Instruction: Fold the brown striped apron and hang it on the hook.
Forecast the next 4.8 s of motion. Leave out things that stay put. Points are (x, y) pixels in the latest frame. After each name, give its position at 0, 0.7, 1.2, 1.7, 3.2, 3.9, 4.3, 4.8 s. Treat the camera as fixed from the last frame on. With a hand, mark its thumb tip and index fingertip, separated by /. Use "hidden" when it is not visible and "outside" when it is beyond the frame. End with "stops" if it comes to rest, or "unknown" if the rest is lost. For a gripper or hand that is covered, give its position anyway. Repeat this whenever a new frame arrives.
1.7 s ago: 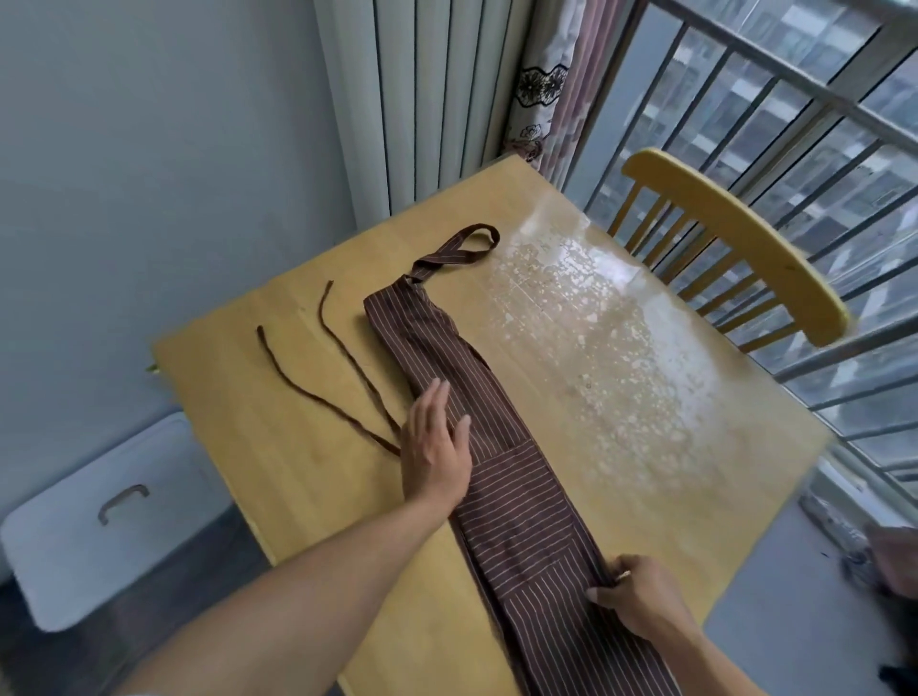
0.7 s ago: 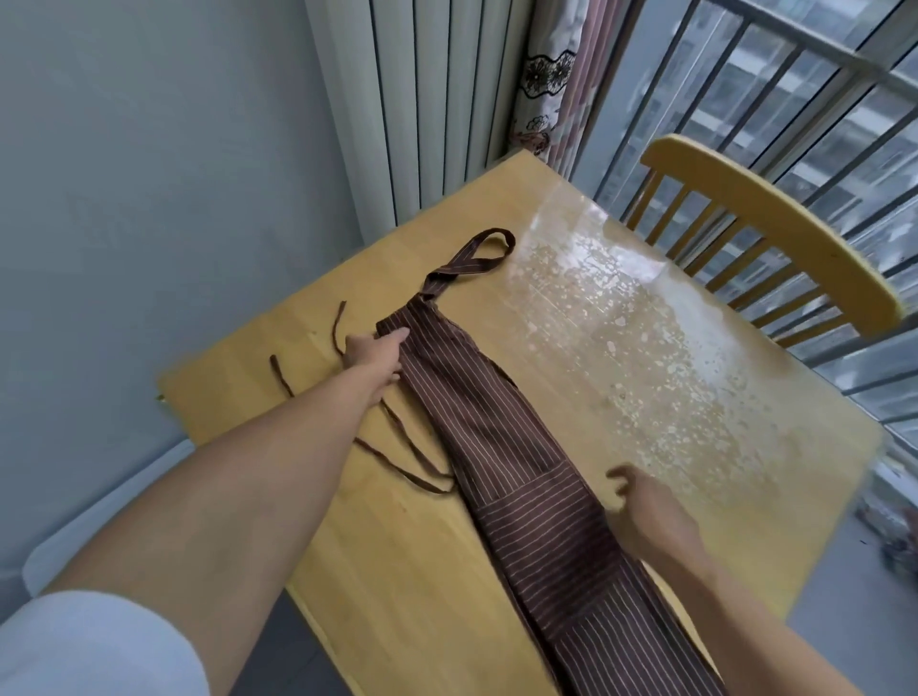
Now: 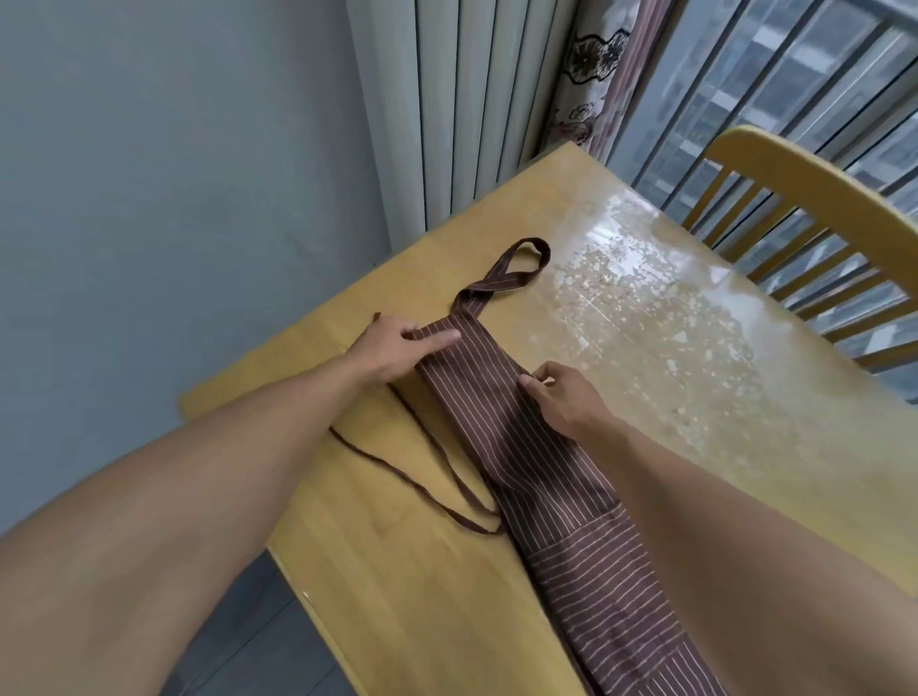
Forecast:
brown striped apron: (552, 502) (560, 517) (572, 534) (604, 587) outside (543, 595) (536, 583) (531, 591)
left hand: (459, 339)/(431, 353) (471, 372)/(481, 349) (520, 377)/(500, 319) (640, 595)/(619, 527) (549, 654)/(543, 631) (453, 502)/(440, 499) (449, 470)/(421, 446) (466, 507)/(448, 467)
right hand: (522, 372)/(530, 390) (538, 401)/(555, 384) (622, 482)/(645, 479) outside (613, 569)/(621, 582) (542, 505)/(550, 474) (561, 523)/(572, 502) outside/(540, 627)

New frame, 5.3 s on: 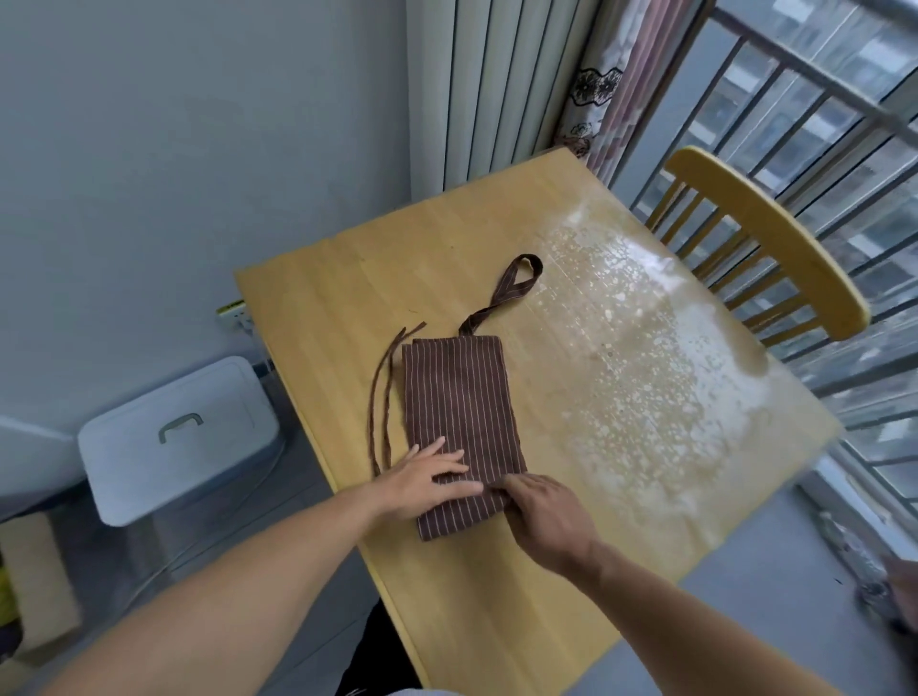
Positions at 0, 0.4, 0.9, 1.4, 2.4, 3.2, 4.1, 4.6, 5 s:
brown striped apron: (460, 431) (470, 468) (465, 454) (462, 448) (488, 471) (504, 483) (527, 483) (530, 465) (527, 463)
left hand: (480, 480)/(469, 465) (428, 437)/(433, 466) (411, 475)/(395, 485) (437, 424)/(433, 396) (462, 451)/(431, 431) (502, 441)/(510, 424) (474, 493)/(518, 463) (514, 453)/(493, 437) (512, 444)/(475, 418)
right hand: (502, 498)/(488, 488) (508, 454)/(516, 468) (493, 444)/(487, 433) (483, 423)/(488, 425) (526, 465)/(541, 445) (534, 478)/(560, 480) (570, 546)/(563, 530) (577, 481)/(583, 486) (563, 473)/(574, 478)

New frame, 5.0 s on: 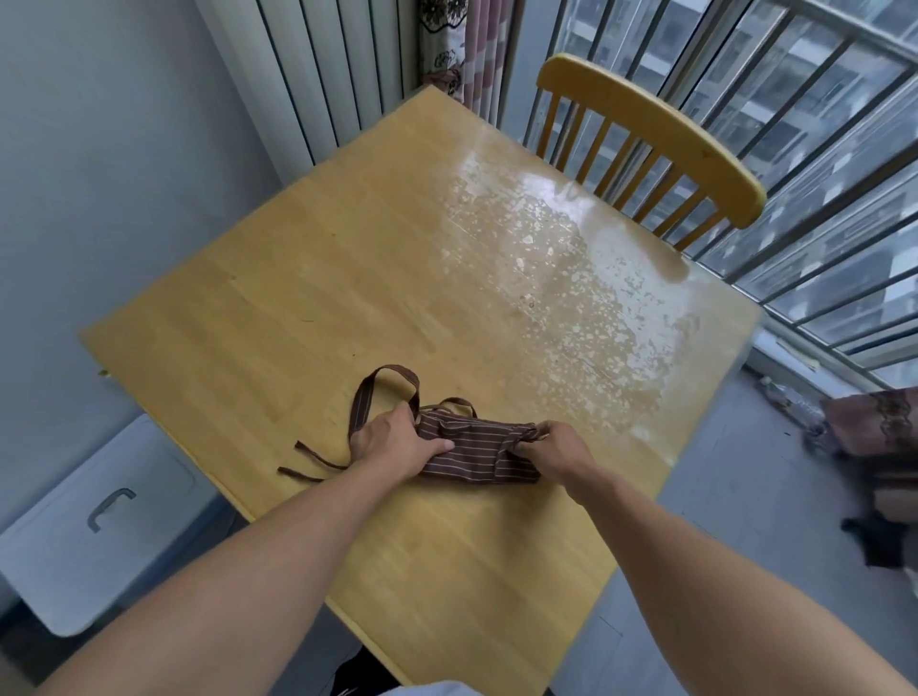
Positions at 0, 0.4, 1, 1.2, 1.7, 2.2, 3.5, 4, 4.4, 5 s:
brown striped apron: (473, 448) (468, 450) (461, 432) (459, 428) (510, 375) (508, 373) (455, 376) (412, 320) (426, 330) (491, 415)
left hand: (452, 434)/(409, 417) (442, 434)/(412, 465) (448, 420)/(444, 415) (463, 415)/(469, 406) (481, 375)/(509, 356) (517, 359)/(492, 333) (449, 335)/(454, 342) (395, 292)/(402, 310) (423, 292)/(400, 300) (487, 384)/(512, 361)
right hand: (512, 445)/(524, 446) (505, 454)/(510, 432) (505, 513)/(486, 391) (499, 477)/(466, 430) (557, 362)/(531, 381) (513, 428)/(524, 342) (441, 399)/(476, 331) (472, 412)/(494, 409) (483, 410)/(539, 426) (510, 301)/(539, 339)

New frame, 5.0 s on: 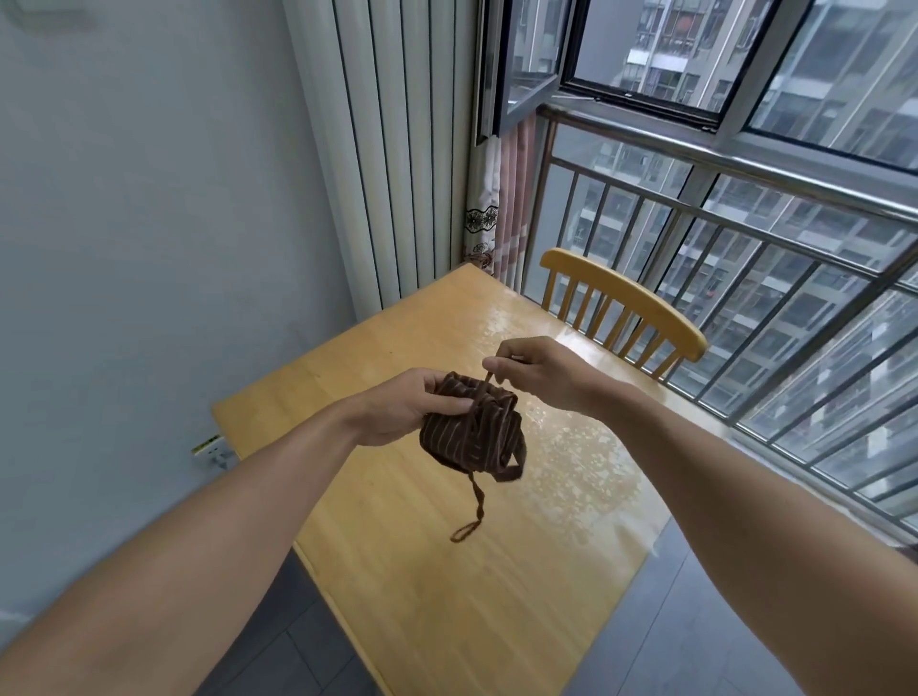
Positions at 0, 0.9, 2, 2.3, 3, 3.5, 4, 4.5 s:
brown striped apron: (473, 425) (453, 376) (465, 446) (454, 393) (442, 397) (424, 389) (426, 397) (422, 417)
left hand: (471, 406)/(488, 399) (445, 364)/(462, 356) (464, 443)/(474, 416) (439, 391)/(449, 383) (436, 376)/(464, 389) (424, 371)/(454, 380) (422, 378)/(453, 398) (417, 397)/(437, 419)
right hand: (484, 362)/(499, 384) (490, 407)/(480, 432) (468, 407)/(488, 413) (459, 406)/(457, 415) (468, 412)/(476, 388) (464, 399)/(470, 408) (454, 408)/(463, 406) (473, 420)/(454, 386)

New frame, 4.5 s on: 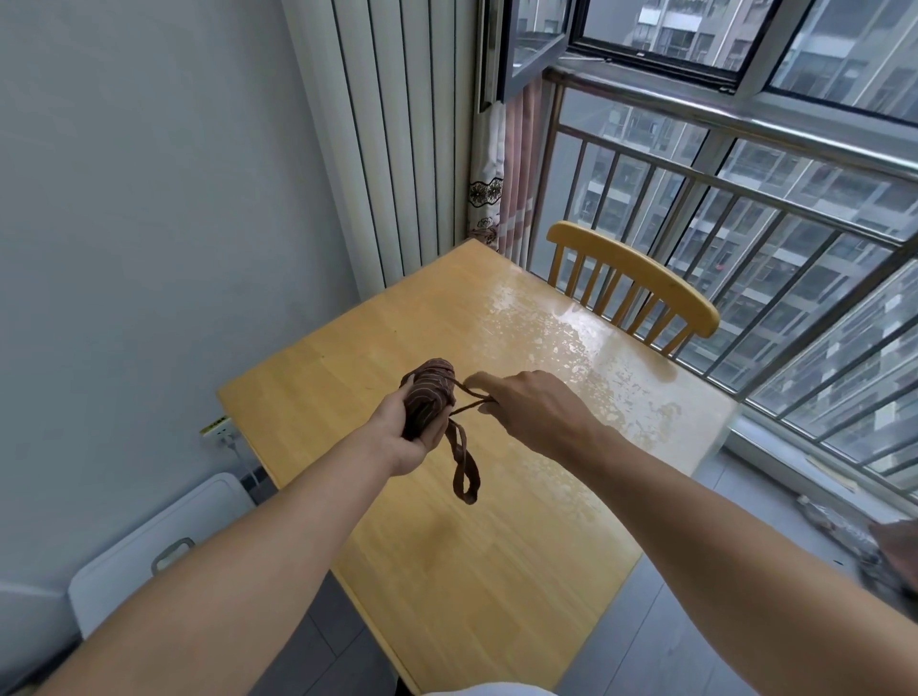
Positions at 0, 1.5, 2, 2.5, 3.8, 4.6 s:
brown striped apron: (427, 397) (452, 439) (450, 444) (460, 449) (464, 422) (459, 420)
left hand: (422, 378)/(443, 400) (453, 435)/(461, 414) (455, 438)/(461, 428) (469, 451)/(484, 428) (469, 428)/(460, 395) (465, 428)/(458, 400)
right hand: (480, 401)/(460, 366) (478, 400)/(461, 387) (469, 413)/(461, 407) (469, 412)/(471, 412) stops

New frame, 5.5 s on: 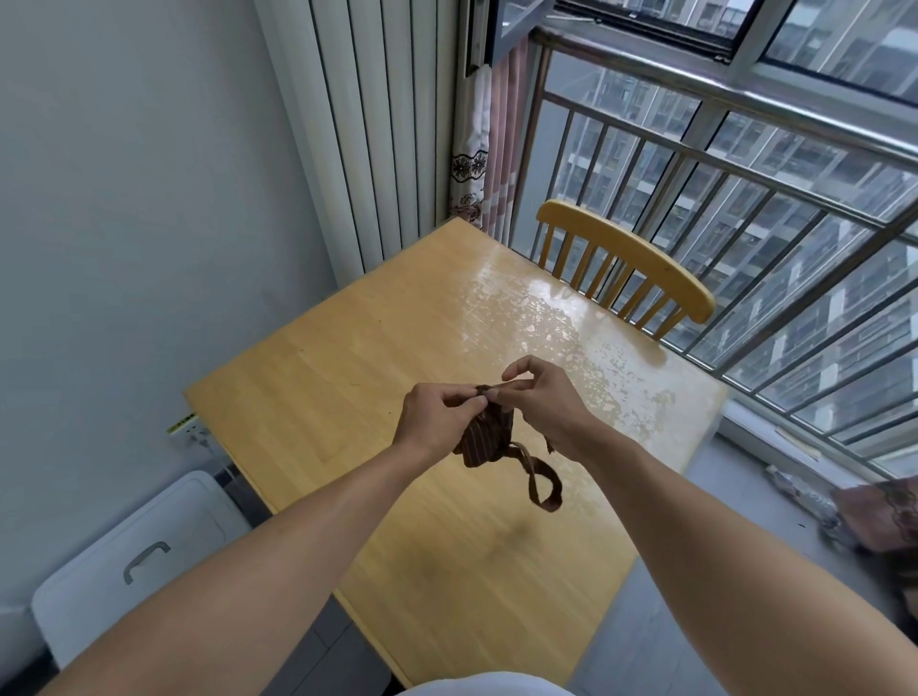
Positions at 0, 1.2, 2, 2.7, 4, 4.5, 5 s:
brown striped apron: (485, 429) (465, 451) (443, 480) stops
left hand: (481, 399)/(481, 393) (434, 435)/(445, 444) (401, 466)/(412, 490) (438, 449)/(422, 454) (453, 476)/(450, 472) (450, 478)/(449, 490) (427, 471)/(427, 484)
right hand: (490, 393)/(505, 383) (466, 429)/(460, 430) (460, 471)/(451, 472) (468, 479)/(472, 482) (471, 462)/(467, 452) (463, 480)/(463, 486) (482, 486)/(472, 486)

